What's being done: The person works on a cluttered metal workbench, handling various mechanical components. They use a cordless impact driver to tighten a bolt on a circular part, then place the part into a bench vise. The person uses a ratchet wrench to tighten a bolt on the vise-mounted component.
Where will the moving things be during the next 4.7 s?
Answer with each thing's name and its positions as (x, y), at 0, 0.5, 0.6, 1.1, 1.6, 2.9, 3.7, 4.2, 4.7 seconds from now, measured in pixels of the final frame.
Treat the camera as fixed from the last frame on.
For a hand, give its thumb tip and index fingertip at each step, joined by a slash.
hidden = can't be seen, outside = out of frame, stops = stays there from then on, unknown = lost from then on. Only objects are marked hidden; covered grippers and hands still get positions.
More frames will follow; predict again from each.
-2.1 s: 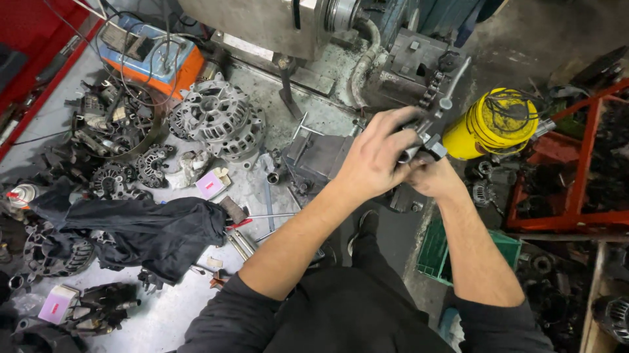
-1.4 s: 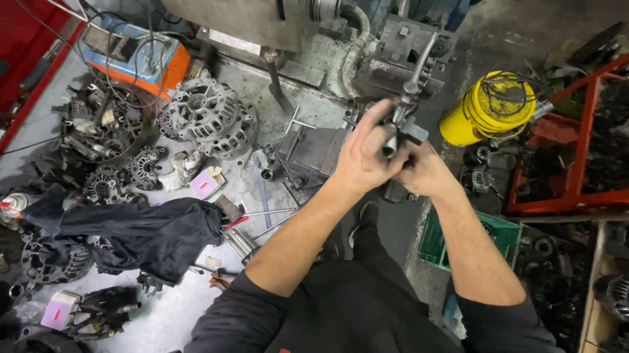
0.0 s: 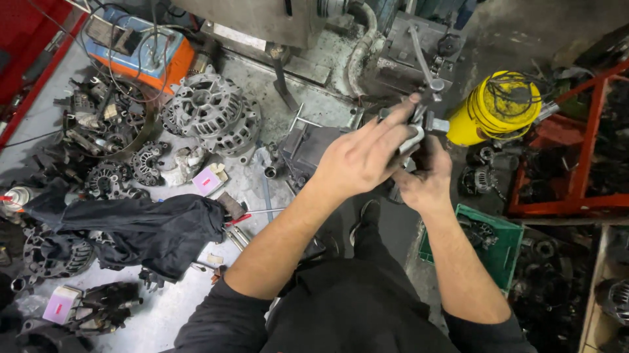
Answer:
metal bearing puller with silver cylinder: (418, 127) (413, 127) (411, 128) (409, 130) (403, 130) (409, 130) (403, 129) (409, 142) (412, 143)
silver ratchet handle: (422, 57) (416, 58) (412, 58) (400, 65) (386, 69) (401, 69) (402, 62) (437, 76) (442, 74)
left hand: (395, 157)/(402, 126) (397, 160)/(404, 126) (396, 157)/(402, 124) (388, 150)/(407, 130) (382, 151)/(412, 136) (399, 161)/(394, 102) (408, 161)/(399, 102) (401, 173)/(417, 119) (401, 176)/(419, 121)
right hand: (392, 162)/(404, 136) (393, 164)/(404, 138) (392, 163)/(403, 137) (383, 164)/(399, 153) (379, 164)/(396, 153) (408, 160)/(424, 114) (442, 163)/(421, 104) (394, 186)/(406, 178) (400, 175)/(390, 176)

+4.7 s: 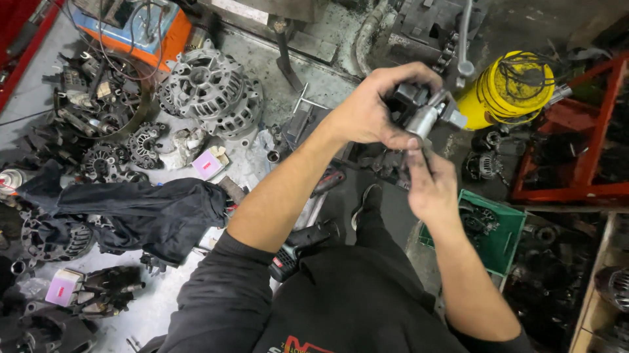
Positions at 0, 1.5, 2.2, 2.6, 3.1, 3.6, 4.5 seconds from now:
metal bearing puller with silver cylinder: (428, 114) (429, 119) (428, 110) (428, 117) (428, 127) (426, 124) (413, 121)
silver ratchet handle: (465, 32) (469, 37) (461, 29) (457, 41) (457, 52) (450, 42) (441, 39)
left hand: (416, 151)/(438, 89) (417, 154)/(440, 97) (418, 149)/(435, 91) (420, 150)/(434, 95) (423, 162)/(436, 107) (425, 157)/(433, 101) (406, 157)/(418, 98)
right hand: (413, 149)/(401, 151) (413, 154)/(418, 151) (425, 135)/(425, 142) (422, 141)/(423, 145) (336, 214)/(343, 204) (283, 195)/(283, 176) (430, 180)/(434, 173)

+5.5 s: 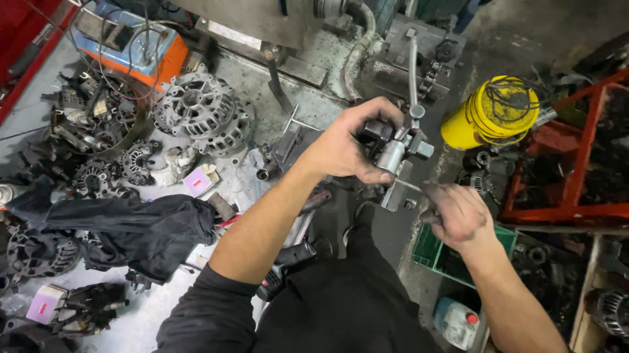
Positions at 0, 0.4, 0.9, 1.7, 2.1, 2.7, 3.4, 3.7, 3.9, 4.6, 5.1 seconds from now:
metal bearing puller with silver cylinder: (395, 147) (405, 150) (400, 155) (443, 134) (423, 145) (423, 151) (420, 153) (418, 153) (414, 153) (413, 161) (411, 163)
silver ratchet handle: (414, 74) (427, 78) (419, 83) hidden hidden (445, 78) (442, 77) (440, 74) (435, 73) (432, 85) (428, 87)
L-shaped hex key: (413, 187) (427, 191) (426, 195) (452, 181) (439, 182) (449, 170) (446, 167) (445, 168) (440, 170) (451, 171) (439, 175)
left hand: (390, 182)/(402, 128) (398, 183)/(408, 131) (393, 184)/(404, 131) (427, 172)/(424, 121) (423, 169)/(422, 112) (415, 182)/(425, 128) (413, 184)/(423, 127) (410, 186)/(420, 129) (408, 186)/(417, 129) (403, 194)/(414, 140) (404, 193)/(412, 140)
right hand: (429, 215)/(429, 185) (454, 171)/(434, 190) (440, 203)/(443, 167) (459, 199)/(468, 198) (467, 190)/(453, 195) (468, 181)/(461, 171) (462, 175)/(451, 182) (462, 174)/(455, 168) (458, 173)/(451, 163) (491, 175)/(479, 170) (468, 179)/(460, 176)

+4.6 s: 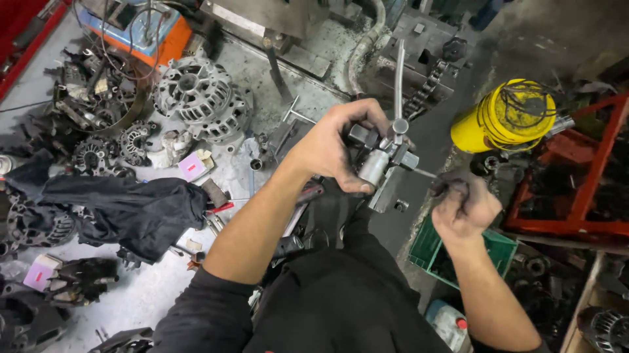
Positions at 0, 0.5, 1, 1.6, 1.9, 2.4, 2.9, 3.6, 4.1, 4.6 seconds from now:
metal bearing puller with silver cylinder: (378, 159) (376, 160) (379, 161) (391, 153) (386, 158) (388, 158) (389, 154) (393, 154) (394, 149) (397, 147)
silver ratchet handle: (399, 84) (395, 86) (401, 85) (418, 79) (434, 96) (423, 156) (436, 172) (429, 173) (423, 96) (418, 96)
L-shaped hex key: (424, 173) (410, 176) (417, 176) (499, 145) (468, 118) hidden hidden hidden hidden hidden
left hand: (367, 191)/(381, 139) (367, 191)/(379, 138) (368, 191)/(384, 137) (381, 183)/(398, 127) (378, 185)/(392, 134) (380, 186)/(395, 133) (381, 181)/(397, 129) (385, 182)/(401, 130) (385, 178)/(402, 126) (385, 176)/(400, 121)
right hand: (462, 179)/(451, 173) (436, 181)/(431, 178) (442, 178)/(436, 175) (574, 105)/(554, 115) (465, 123)/(449, 74) (464, 183)/(451, 154) (475, 166)/(472, 142) (459, 194)/(480, 169) (468, 144)/(444, 86) (472, 150)/(450, 118)

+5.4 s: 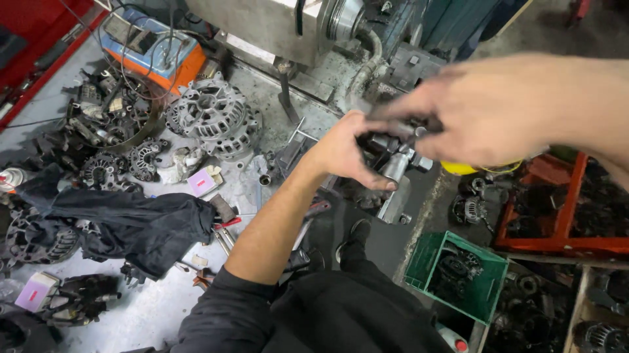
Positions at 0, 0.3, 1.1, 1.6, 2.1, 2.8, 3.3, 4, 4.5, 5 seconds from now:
metal bearing puller with silver cylinder: (400, 159) (399, 160) (397, 156) (398, 157) (394, 161) (393, 161) (386, 163) stops
silver ratchet handle: (391, 120) (426, 175) (443, 164) (429, 170) (367, 127) (444, 150) (440, 141) (438, 147) stops
left hand: (390, 185)/(406, 138) (387, 184)/(403, 138) (388, 180)/(401, 134) (387, 182)/(401, 137) (388, 185)/(401, 139) (383, 186)/(395, 139) (378, 186)/(389, 140) stops
right hand: (441, 157)/(439, 152) (471, 197)/(466, 169) (497, 171)/(487, 160) (472, 198)/(471, 186) (416, 171)/(374, 135) (482, 194)/(469, 173) (398, 187)/(400, 183) (393, 179)/(396, 175) (393, 177)/(398, 180) (393, 195)/(392, 177)

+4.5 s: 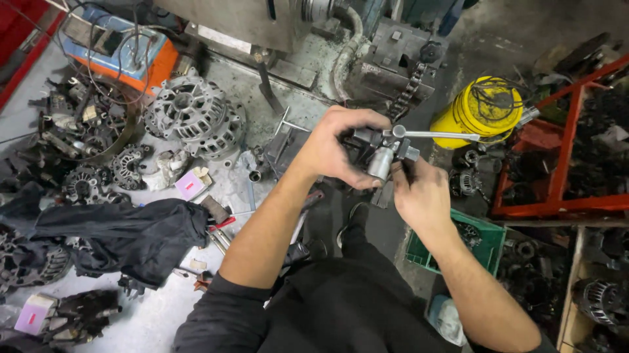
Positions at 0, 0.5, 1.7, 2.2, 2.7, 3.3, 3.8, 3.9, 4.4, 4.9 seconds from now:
L-shaped hex key: hidden hidden (403, 159) hidden hidden (406, 162) (380, 197) (380, 197) (391, 196) (424, 161)
right hand: (394, 164)/(399, 165) (394, 183)/(392, 163) (409, 140)/(401, 139) (401, 168)/(404, 155) (395, 171)/(395, 167) (405, 175)/(412, 168) (393, 168)/(388, 172) (391, 168)/(387, 176) (380, 217)/(391, 176) (412, 159)/(414, 147)

